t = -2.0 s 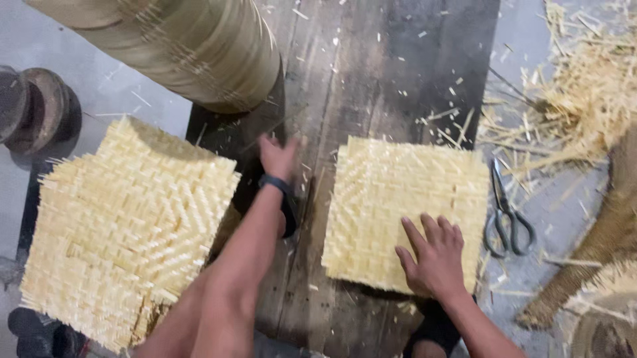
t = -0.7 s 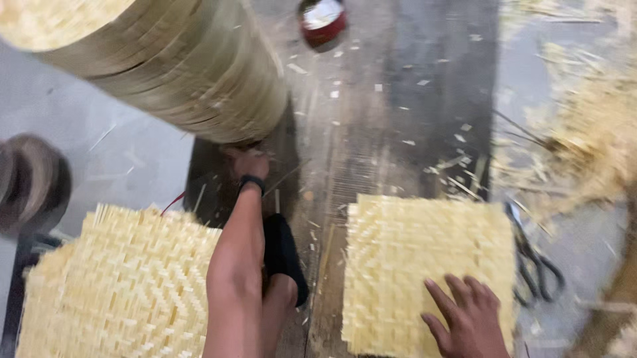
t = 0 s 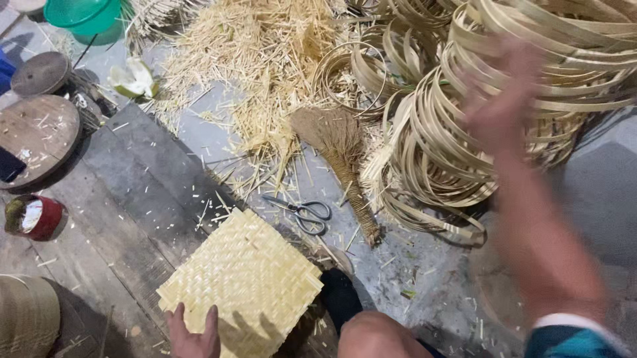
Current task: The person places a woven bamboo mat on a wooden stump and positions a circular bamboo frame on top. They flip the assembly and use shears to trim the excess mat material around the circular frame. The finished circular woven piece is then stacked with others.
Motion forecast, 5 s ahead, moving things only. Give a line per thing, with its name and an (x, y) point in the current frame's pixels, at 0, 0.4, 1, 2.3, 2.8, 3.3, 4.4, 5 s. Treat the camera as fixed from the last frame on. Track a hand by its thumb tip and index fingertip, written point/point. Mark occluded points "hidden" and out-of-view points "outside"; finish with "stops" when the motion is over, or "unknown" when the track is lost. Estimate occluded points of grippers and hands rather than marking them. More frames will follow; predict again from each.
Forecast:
thin bamboo hoop: hidden hidden hidden (264, 220) (267, 259) (267, 251) (271, 253) (279, 258)
left hand: (215, 309)/(180, 305) (240, 291)/(213, 280) (248, 290)/(227, 282) (182, 261)/(200, 250) (194, 271)/(212, 270) (212, 275)/(193, 271) (217, 291)/(216, 290) (239, 298)/(234, 298)

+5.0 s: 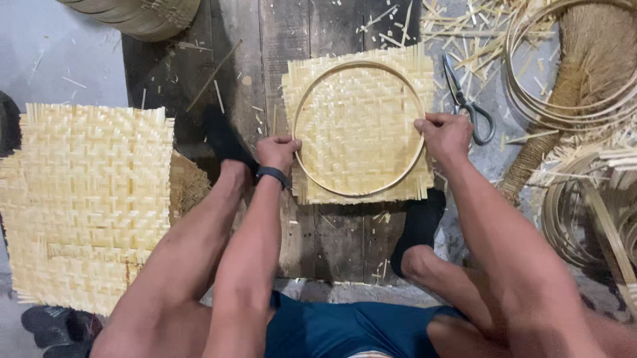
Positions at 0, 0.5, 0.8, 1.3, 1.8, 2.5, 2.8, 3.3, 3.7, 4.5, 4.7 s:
woven bamboo mat: (358, 126) (358, 126) (358, 126) (358, 126) (358, 126) (356, 135) (356, 143) (355, 145) (345, 130) (347, 125) (354, 137)
thin bamboo hoop: (358, 129) (359, 130) (358, 131) (363, 137) (367, 131) (356, 141) (357, 147) (355, 147) (345, 132) (346, 128) (356, 137)
left hand: (298, 143)/(293, 140) (300, 146)/(293, 139) (299, 144)/(294, 139) (324, 100)/(314, 84) (348, 66)/(347, 64) (344, 77)/(340, 87) (343, 81)/(335, 94) (313, 91)/(308, 110) (272, 120)/(269, 121) (263, 129)/(271, 118) (274, 116)/(283, 109)
right hand: (419, 123)/(429, 116) (419, 123)/(429, 116) (418, 125)/(426, 120) (360, 178)/(371, 142) (344, 161)/(346, 138) (393, 72)/(400, 82) (396, 82)/(395, 93) (405, 83)/(406, 95) (494, 75)/(503, 73) (438, 99)/(411, 108) (438, 101)/(412, 107)

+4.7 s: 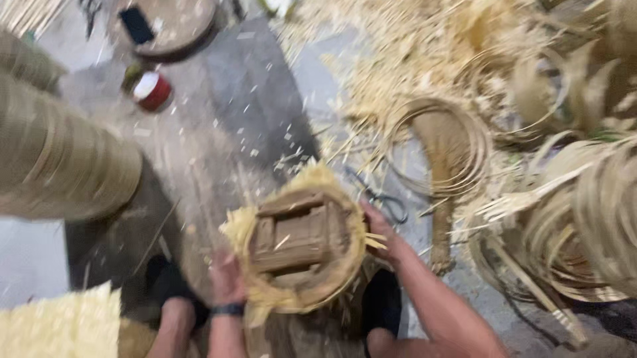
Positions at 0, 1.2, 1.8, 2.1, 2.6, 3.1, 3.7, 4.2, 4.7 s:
woven bamboo mat: (302, 249) (321, 267) (313, 266) (315, 274) (318, 279) (319, 278) (322, 280) (319, 283) (317, 282)
thin bamboo hoop: (304, 249) (322, 268) (314, 269) (314, 275) (314, 282) stops
round wooden stump mold: (301, 242) (320, 270) (314, 269) (313, 275) (313, 282) (313, 280) (318, 282) stops
left hand: (226, 248)/(235, 238) (308, 231)/(298, 219) (313, 266)/(271, 259) (302, 290)/(274, 261) (298, 287)/(276, 258) (281, 276)/(261, 275) (330, 243)/(320, 216) (328, 253)/(319, 232) (330, 243)/(313, 215)
right hand: (363, 203)/(346, 211) (331, 235)/(348, 228) (319, 255)/(314, 219) (328, 263)/(311, 230) (326, 270)/(314, 236) (326, 271)/(316, 237) (354, 263)/(363, 249) (345, 269)/(360, 261) (357, 252)/(380, 245)

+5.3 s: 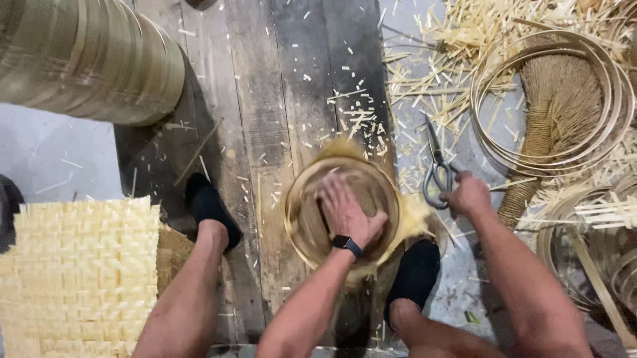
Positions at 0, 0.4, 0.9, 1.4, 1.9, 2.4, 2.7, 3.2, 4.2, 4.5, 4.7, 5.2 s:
thin bamboo hoop: (342, 214) (342, 200) (339, 203) (342, 205) (340, 204) (342, 204) (338, 205) (338, 205) (344, 209) stops
round wooden stump mold: (342, 214) (342, 200) (339, 203) (342, 206) (339, 203) (341, 203) (337, 205) (337, 205) (343, 208) stops
metal shears: (439, 167) (438, 172) (430, 219) (414, 191) (415, 186) (409, 180) (412, 188) (414, 192) (402, 177) (401, 178) (405, 181) (398, 173)
left hand: (380, 210)/(337, 176) (378, 212)/(354, 175) (378, 212)/(354, 173) (379, 219)/(359, 176) (364, 233)/(368, 187) (369, 228)/(357, 188) (382, 209)/(347, 186) (381, 213)/(350, 185) (372, 243)/(361, 201) (372, 246)/(363, 204) (369, 248)/(363, 204) (361, 239)/(363, 206)
right hand: (442, 198)/(462, 181) (443, 203)/(460, 183) (425, 227)/(443, 214) (412, 200)/(435, 192) (422, 199)/(437, 192) (419, 194)/(433, 185) (418, 203)/(436, 186) (415, 204)/(436, 198) (418, 192)/(431, 183) (408, 194)/(431, 180) (407, 194)/(431, 187) (406, 187)/(429, 182)

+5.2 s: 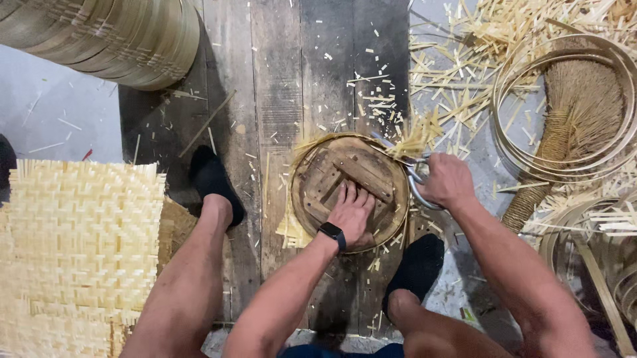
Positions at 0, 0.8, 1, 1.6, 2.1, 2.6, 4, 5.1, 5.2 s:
woven bamboo mat: (348, 193) (345, 193) (344, 194) (352, 193) (349, 193) (353, 196) (347, 201) stops
thin bamboo hoop: (350, 193) (348, 194) (346, 195) (352, 194) (349, 195) (353, 197) (347, 201) stops
round wooden stump mold: (349, 192) (349, 195) (347, 196) (352, 194) (349, 195) (353, 197) (347, 201) stops
metal shears: (407, 163) (403, 164) (411, 165) (409, 164) (403, 160) (415, 169) (435, 157) (468, 161) (468, 161)
left hand: (364, 228)/(369, 194) (385, 202)/(349, 161) (378, 215)/(356, 167) (366, 233)/(381, 184) (389, 205)/(352, 176) (380, 232)/(365, 186) (344, 244)/(362, 211) (319, 151)/(310, 160) (306, 165)/(299, 173)
right hand: (415, 178)/(437, 174) (409, 179)/(426, 156) (423, 176)/(435, 164) (418, 177)/(437, 166) (414, 175)/(428, 154) (433, 177)/(442, 166) (439, 164)/(454, 162) (401, 205)/(408, 208) (401, 209)/(407, 213)

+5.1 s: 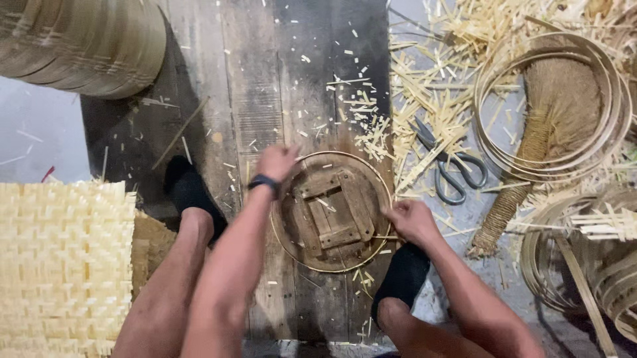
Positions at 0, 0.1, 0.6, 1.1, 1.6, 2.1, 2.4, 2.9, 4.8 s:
woven bamboo mat: (331, 211) (332, 207) (334, 205) (338, 193) (336, 181) (355, 166) (321, 169) (313, 169) hidden
thin bamboo hoop: (331, 211) (332, 207) (334, 205) (338, 193) (336, 181) (357, 172) (321, 169) (313, 169) hidden
round wooden stump mold: (332, 211) (332, 207) (335, 203) (341, 191) (337, 179) (367, 178) (400, 213) (371, 210) (332, 187)
left hand: (302, 154)/(293, 164) (289, 169)/(281, 177) (275, 195)/(269, 197) (285, 214)/(284, 215) (305, 224)/(304, 221) (320, 221)/(304, 195) (274, 190)/(267, 175) (246, 135)/(247, 155) unknown
right hand: (385, 209)/(392, 210) (385, 212)/(391, 215) (393, 203)/(395, 202) (391, 208)/(393, 208) (386, 205)/(393, 205) (362, 191)/(354, 170) (440, 197)/(411, 183) (399, 205)/(370, 209) (383, 240)/(382, 238)

